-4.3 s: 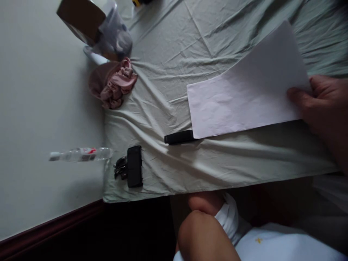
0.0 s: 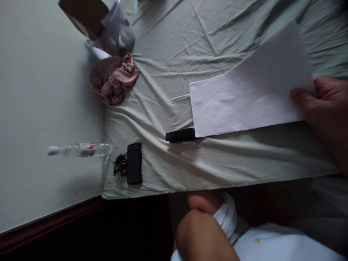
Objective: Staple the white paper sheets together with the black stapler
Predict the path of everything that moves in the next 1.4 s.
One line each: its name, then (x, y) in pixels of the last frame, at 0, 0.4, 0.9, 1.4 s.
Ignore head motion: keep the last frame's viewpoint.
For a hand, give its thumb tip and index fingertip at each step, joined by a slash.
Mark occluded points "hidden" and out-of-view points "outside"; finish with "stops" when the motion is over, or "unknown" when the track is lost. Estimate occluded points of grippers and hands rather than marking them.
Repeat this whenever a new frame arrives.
stack of white paper sheets: (254, 93) (255, 93) (261, 84) (268, 75)

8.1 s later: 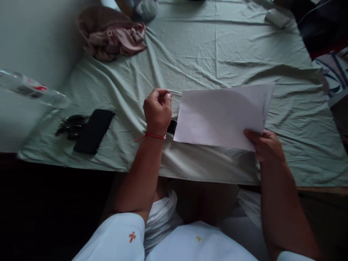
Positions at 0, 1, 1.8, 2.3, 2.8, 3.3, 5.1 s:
stack of white paper sheets: (223, 117) (224, 113) (249, 106) (256, 103) (263, 101) (269, 99) (255, 115)
black stapler: (171, 126) (172, 127) (160, 120) stops
left hand: (169, 94)/(171, 93) (169, 109)/(173, 104) (206, 104)/(195, 117) (216, 113)/(202, 118) (214, 112)/(198, 121) (214, 114)/(198, 123) (210, 128)/(207, 114)
right hand: (244, 130)/(246, 131) (241, 129)/(244, 128) (272, 128)/(274, 125) (279, 128)/(280, 128) (282, 126)/(282, 125) (285, 126)/(286, 124) unknown

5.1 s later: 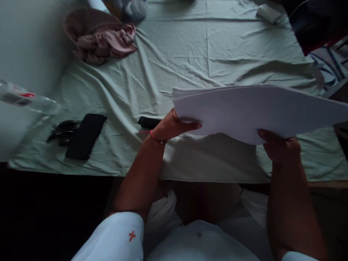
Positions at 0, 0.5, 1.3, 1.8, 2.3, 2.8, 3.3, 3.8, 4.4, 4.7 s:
stack of white paper sheets: (245, 113) (246, 122) (238, 106) (235, 105) (222, 111) (215, 115) (216, 114) (216, 113) (225, 110) (236, 107)
black stapler: (151, 123) (151, 123) (151, 123) (151, 123) (151, 123) (151, 123) (163, 127) (164, 129) (149, 120) (149, 120)
left hand: (201, 128)/(198, 114) (198, 123)/(198, 114) (198, 115)/(197, 120) (192, 105)/(197, 107) (158, 81)/(167, 90) (150, 86)/(155, 91) (161, 103)/(164, 103) (165, 107)/(167, 106) (159, 97)/(159, 95) (188, 97)/(184, 97)

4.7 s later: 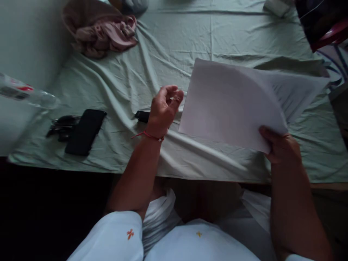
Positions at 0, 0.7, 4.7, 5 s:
stack of white paper sheets: (239, 105) (245, 109) (236, 111) (245, 123)
left hand: (191, 93)/(186, 93) (206, 113)/(198, 117) (196, 120)/(187, 118) (197, 121)/(197, 112)
right hand: (258, 130)/(263, 125) (269, 124)/(270, 124) (249, 133)/(260, 127) (253, 133)/(264, 131)

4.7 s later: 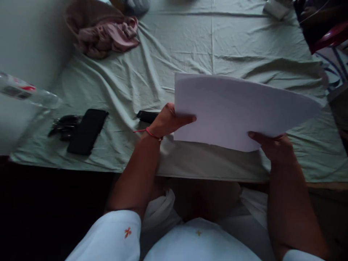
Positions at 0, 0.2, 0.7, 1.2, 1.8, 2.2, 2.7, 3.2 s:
stack of white paper sheets: (237, 111) (246, 123) (245, 114) (238, 105) (234, 102) (218, 106) (214, 110) (214, 107)
black stapler: (149, 117) (149, 117) (149, 117) (149, 117) (149, 117) (149, 117) (149, 117) (162, 122)
left hand: (197, 120)/(188, 118) (199, 121)/(199, 112) (202, 125)/(198, 114) (198, 112)/(197, 115) (191, 99)/(191, 102) (170, 97)/(167, 91) (159, 96)/(156, 92) (162, 102)/(165, 106)

